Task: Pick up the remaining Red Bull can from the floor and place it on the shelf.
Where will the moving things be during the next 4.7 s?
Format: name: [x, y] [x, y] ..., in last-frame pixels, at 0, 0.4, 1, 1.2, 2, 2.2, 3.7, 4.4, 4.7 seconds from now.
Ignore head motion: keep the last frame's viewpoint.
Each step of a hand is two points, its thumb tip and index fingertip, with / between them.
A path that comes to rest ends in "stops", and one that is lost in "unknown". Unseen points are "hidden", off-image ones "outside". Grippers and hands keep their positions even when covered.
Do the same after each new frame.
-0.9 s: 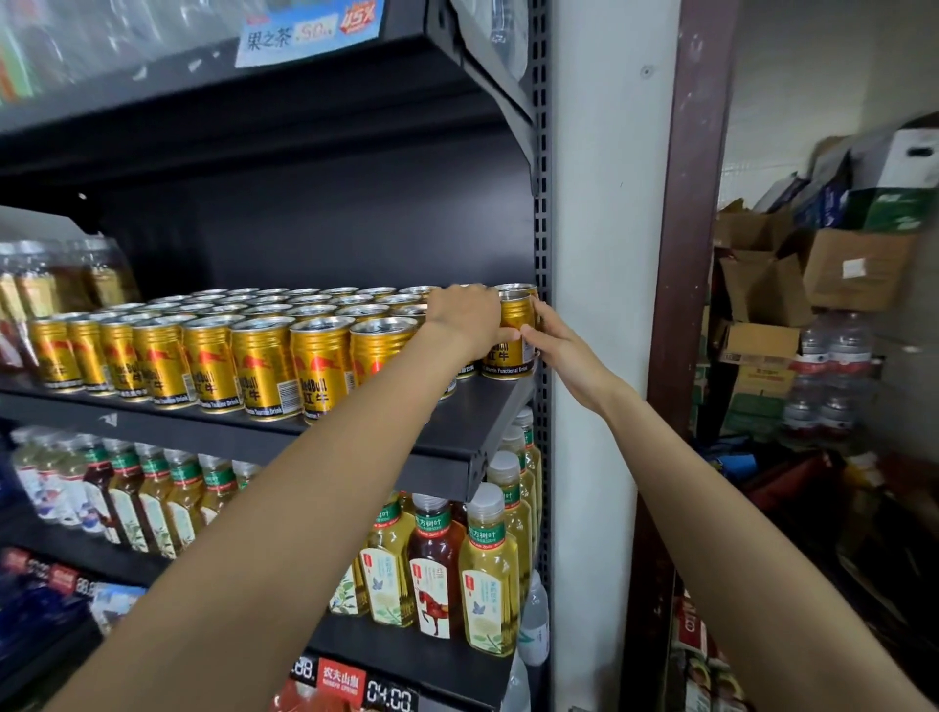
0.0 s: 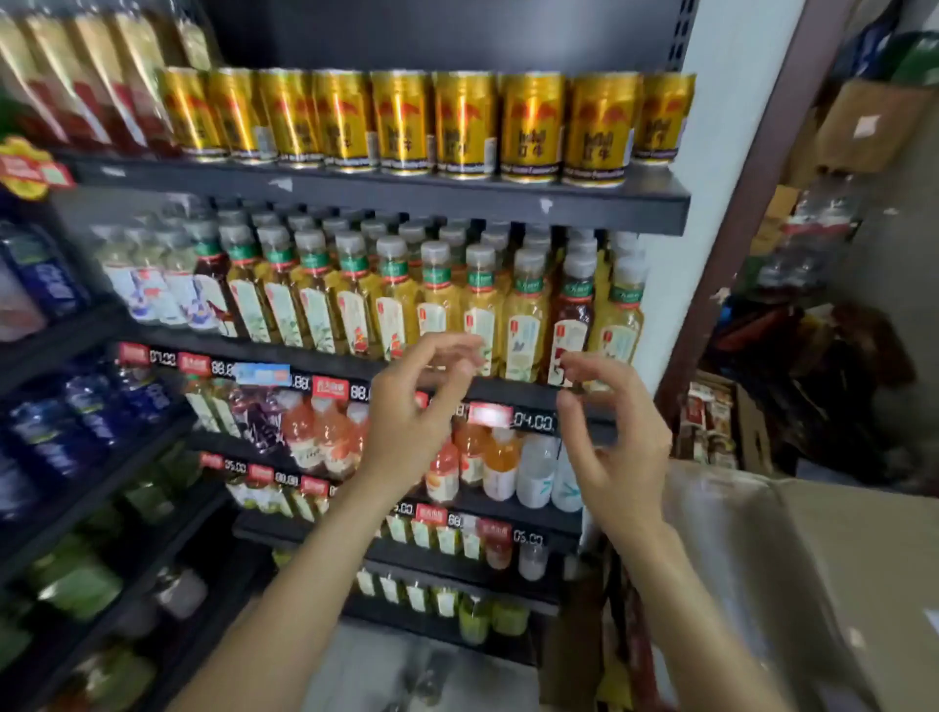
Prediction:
gold Red Bull can: [396, 706] [396, 706] [396, 706] [396, 706] outside outside [553, 468] [647, 133] [643, 128]
gold Red Bull can: [430, 684] [430, 684] [430, 684] [430, 684] [425, 701] [418, 701] [671, 465] [693, 113] [649, 132]
left hand: [470, 357]/[485, 339] [324, 606]/[332, 598] [347, 711]/[350, 703] outside/[367, 711] outside/[381, 709] outside/[371, 704] [575, 482]/[546, 415] [714, 125]/[622, 60] [695, 123]/[620, 58]
right hand: [569, 384]/[569, 357] [406, 664]/[410, 633] outside/[418, 700] outside/[428, 696] outside/[428, 684] outside/[420, 682] [685, 466]/[687, 404] [697, 96]/[736, 59] [635, 121]/[687, 81]

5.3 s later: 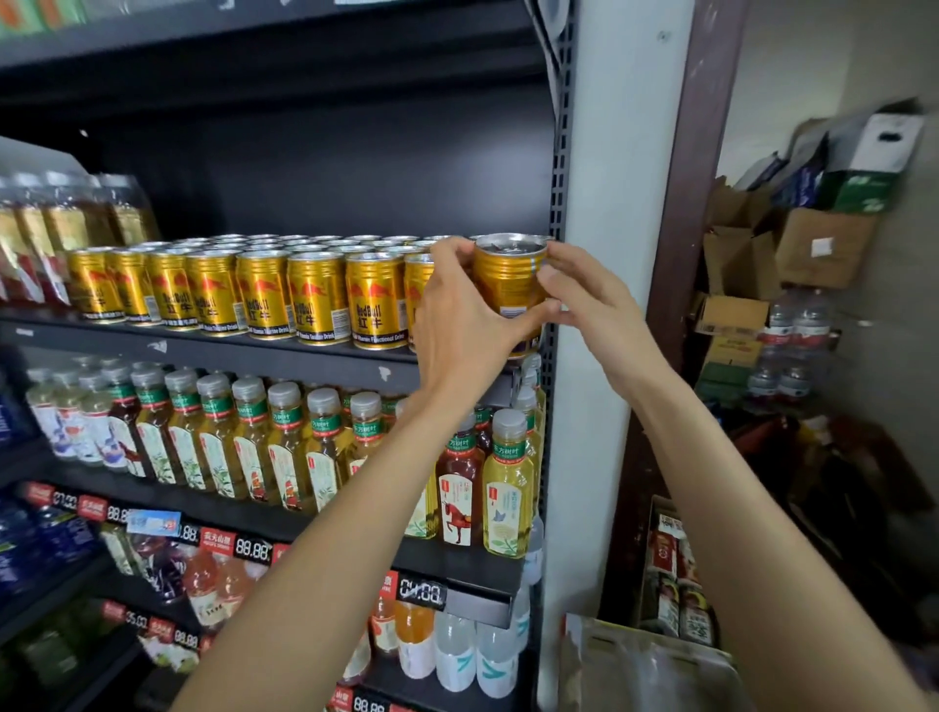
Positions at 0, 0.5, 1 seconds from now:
left hand: [560, 298]/[476, 247] [527, 334]/[471, 268] [523, 331]/[470, 269]
right hand: [539, 270]/[530, 252] [499, 287]/[510, 246] [498, 287]/[523, 245]

